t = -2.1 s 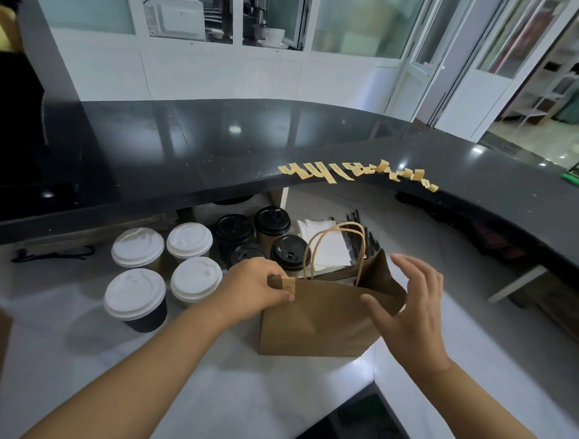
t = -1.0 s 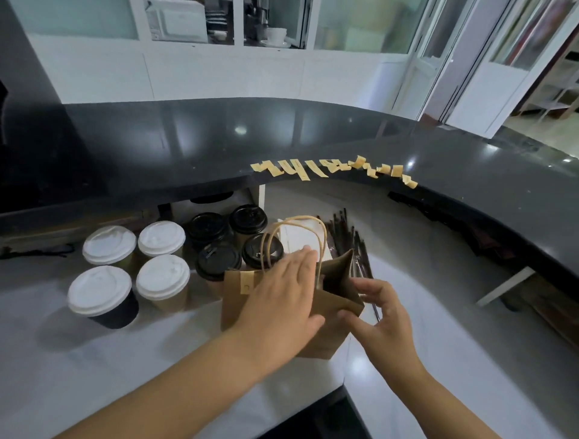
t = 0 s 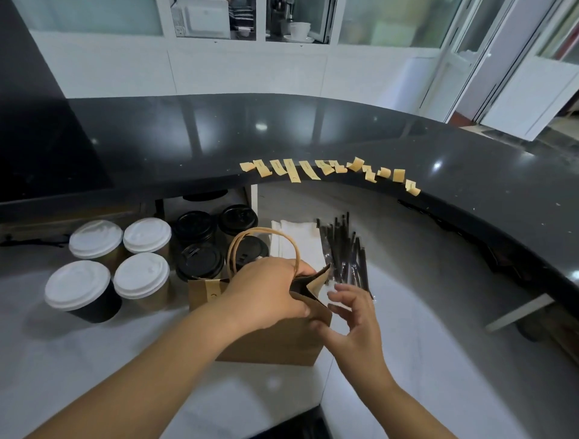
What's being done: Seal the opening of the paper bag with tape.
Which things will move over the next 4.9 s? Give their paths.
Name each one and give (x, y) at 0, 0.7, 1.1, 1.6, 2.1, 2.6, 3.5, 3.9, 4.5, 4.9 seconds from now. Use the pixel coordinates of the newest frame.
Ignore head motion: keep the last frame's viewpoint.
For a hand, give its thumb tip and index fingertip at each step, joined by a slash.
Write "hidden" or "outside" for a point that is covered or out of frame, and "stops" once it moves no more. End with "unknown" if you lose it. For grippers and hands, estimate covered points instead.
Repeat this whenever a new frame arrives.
left hand: (314, 306)/(323, 275) (313, 294)/(318, 266) (306, 284)/(312, 275) (306, 276)/(308, 280) (305, 277)/(307, 278) (304, 271)/(306, 272) (304, 277)/(305, 280) stops
right hand: (307, 324)/(324, 298) (316, 309)/(328, 273) (320, 296)/(318, 285) (323, 290)/(314, 294) (300, 183)/(296, 181) (248, 161)/(248, 162) (252, 172)/(253, 173) (239, 171)/(243, 179) (282, 178)/(282, 159) (282, 176)/(286, 170)

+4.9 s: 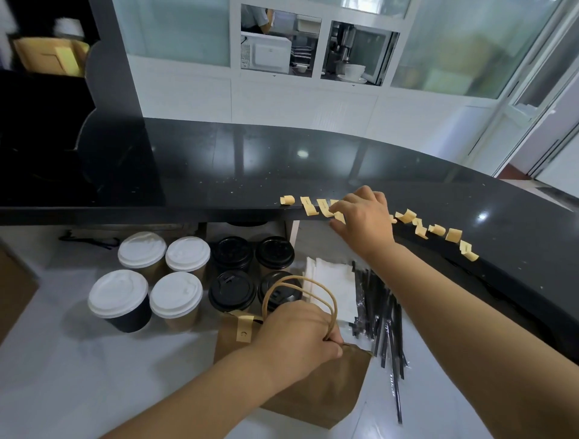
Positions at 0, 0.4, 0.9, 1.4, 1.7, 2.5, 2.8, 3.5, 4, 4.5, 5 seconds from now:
brown paper bag with handles: (306, 384) (303, 383) (304, 381) (304, 382) (303, 384) (301, 388) (302, 389) (301, 390) (294, 388) (296, 389) (298, 389)
strip of tan tape: (324, 207) (326, 202) (327, 200) (341, 173) (351, 258) (357, 333) (355, 335) (352, 344) (349, 357) (349, 355) (346, 370)
left hand: (345, 337)/(345, 336) (345, 337)/(343, 338) (345, 335)/(343, 334) (345, 337)/(344, 338) (344, 341)/(343, 343) (343, 342)/(339, 345) (345, 342)/(343, 342) (346, 340)/(348, 336) (339, 343)/(348, 346) (340, 344)/(350, 349) (342, 346)/(354, 352)
right hand: (330, 219)/(334, 214) (341, 206)/(340, 212) (344, 195)/(340, 202) (353, 172)/(353, 177) (356, 244)/(350, 246) (355, 313)/(353, 319) (351, 318)/(347, 328) (345, 340)/(345, 345) (359, 368)/(359, 388) (351, 367)/(349, 362) (357, 385)/(367, 393)

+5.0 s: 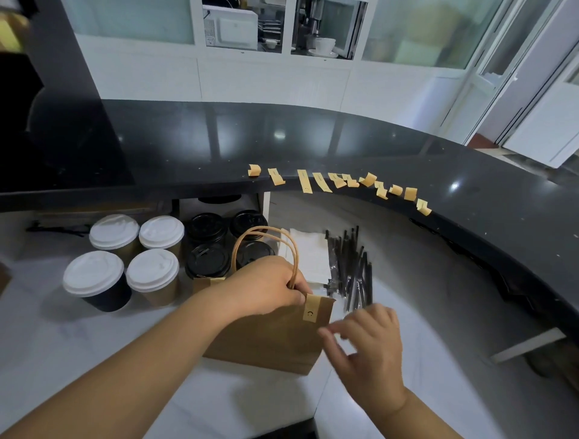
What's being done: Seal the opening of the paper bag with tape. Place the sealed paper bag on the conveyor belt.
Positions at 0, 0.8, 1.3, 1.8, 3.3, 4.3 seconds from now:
brown paper bag with handles: (267, 332) (259, 335) (239, 329) (236, 333) (270, 357) outside
left hand: (306, 295)/(317, 299) (260, 301)/(292, 264) (198, 284)/(207, 262) (214, 278)/(220, 286) (217, 321)/(250, 331) outside
right hand: (319, 324)/(329, 331) (310, 303)/(312, 284) (293, 334)/(341, 304) (271, 374)/(330, 356) (207, 408)/(272, 376) outside

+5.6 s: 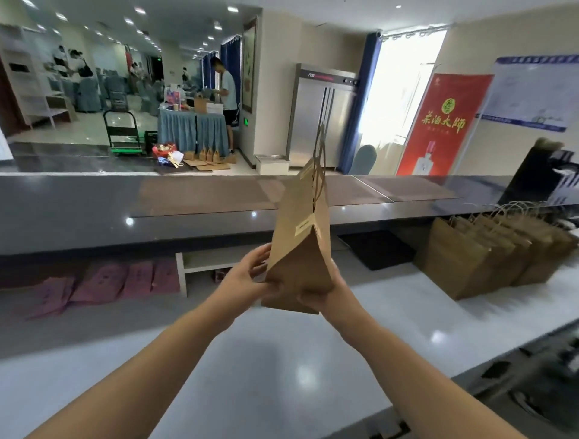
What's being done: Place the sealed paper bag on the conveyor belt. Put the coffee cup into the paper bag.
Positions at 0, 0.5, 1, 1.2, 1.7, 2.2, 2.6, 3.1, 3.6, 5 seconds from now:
brown paper bag with handles: (300, 244) (323, 200) (328, 179) (325, 174) (314, 166) (309, 165) (308, 164) (310, 166) (310, 166) hidden
left hand: (287, 283)/(275, 243) (313, 230)/(304, 201) (325, 203)/(311, 180) (324, 195)/(309, 175) (308, 187)/(298, 169) (301, 187)/(293, 173) (300, 188)/(296, 177) (304, 197)/(299, 185) (298, 216)/(297, 208) unknown
right hand: (297, 296)/(306, 254) (321, 240)/(328, 213) (334, 206)/(331, 189) (332, 199)/(326, 183) (323, 190)/(316, 176) (316, 188)/(312, 175) (316, 190)/(315, 175) (330, 196)/(329, 183) (316, 212)/(310, 207) outside

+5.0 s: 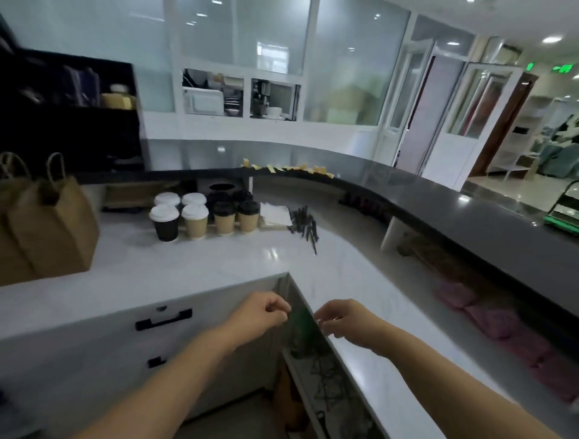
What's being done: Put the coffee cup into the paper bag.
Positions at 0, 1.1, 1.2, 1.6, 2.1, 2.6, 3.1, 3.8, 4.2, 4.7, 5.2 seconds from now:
brown paper bag with handles: (56, 226) (56, 226) (56, 226) (56, 226) (57, 219) (59, 218) (78, 216) (84, 225) (76, 217) stops
black coffee cup with white lid: (165, 223) (165, 223) (165, 223) (165, 223) (165, 223) (165, 223) (165, 223) (165, 223) (165, 223) (161, 220) (143, 188)
left hand: (288, 314)/(293, 309) (157, 272)/(161, 266) (143, 268)/(148, 261) (78, 231)/(79, 224) (63, 202)/(43, 183) (57, 208)/(57, 208) (56, 214)/(58, 220) (44, 208)/(49, 217) (44, 212)/(47, 201) (45, 213)/(46, 199) (61, 217)/(45, 190)
right hand: (326, 325)/(316, 319) (204, 251)/(197, 252) (192, 250)/(185, 251) (138, 237)/(130, 235) (118, 236)/(109, 235) (121, 220)/(110, 220) (121, 180)/(113, 177) (99, 198)/(105, 192) (133, 183)/(138, 183) (143, 214)/(164, 201) (127, 185)/(143, 169)

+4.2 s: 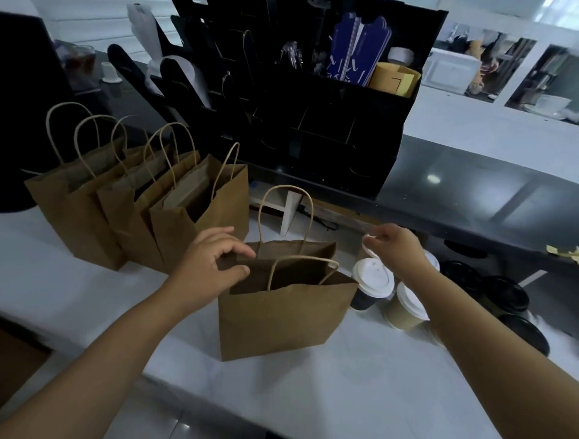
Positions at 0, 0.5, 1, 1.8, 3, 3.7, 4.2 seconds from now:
brown paper bag with handles: (280, 303) (280, 303) (279, 302) (298, 312) (291, 298) (299, 297) (322, 291)
black coffee cup with white lid: (370, 283) (365, 282) (372, 244) (313, 269) (268, 294) (283, 295) (283, 295)
left hand: (246, 266)/(255, 256) (247, 270)/(256, 253) (262, 293)/(259, 235) (284, 315)/(291, 234) (278, 315)/(283, 228) (282, 310)/(289, 228) (307, 283)/(312, 227)
right hand: (364, 237)/(368, 232) (353, 282)/(386, 267) (361, 251)/(392, 223) (316, 286)/(317, 228) (266, 303)/(273, 276) (288, 278)/(295, 265) (380, 250)/(383, 235)

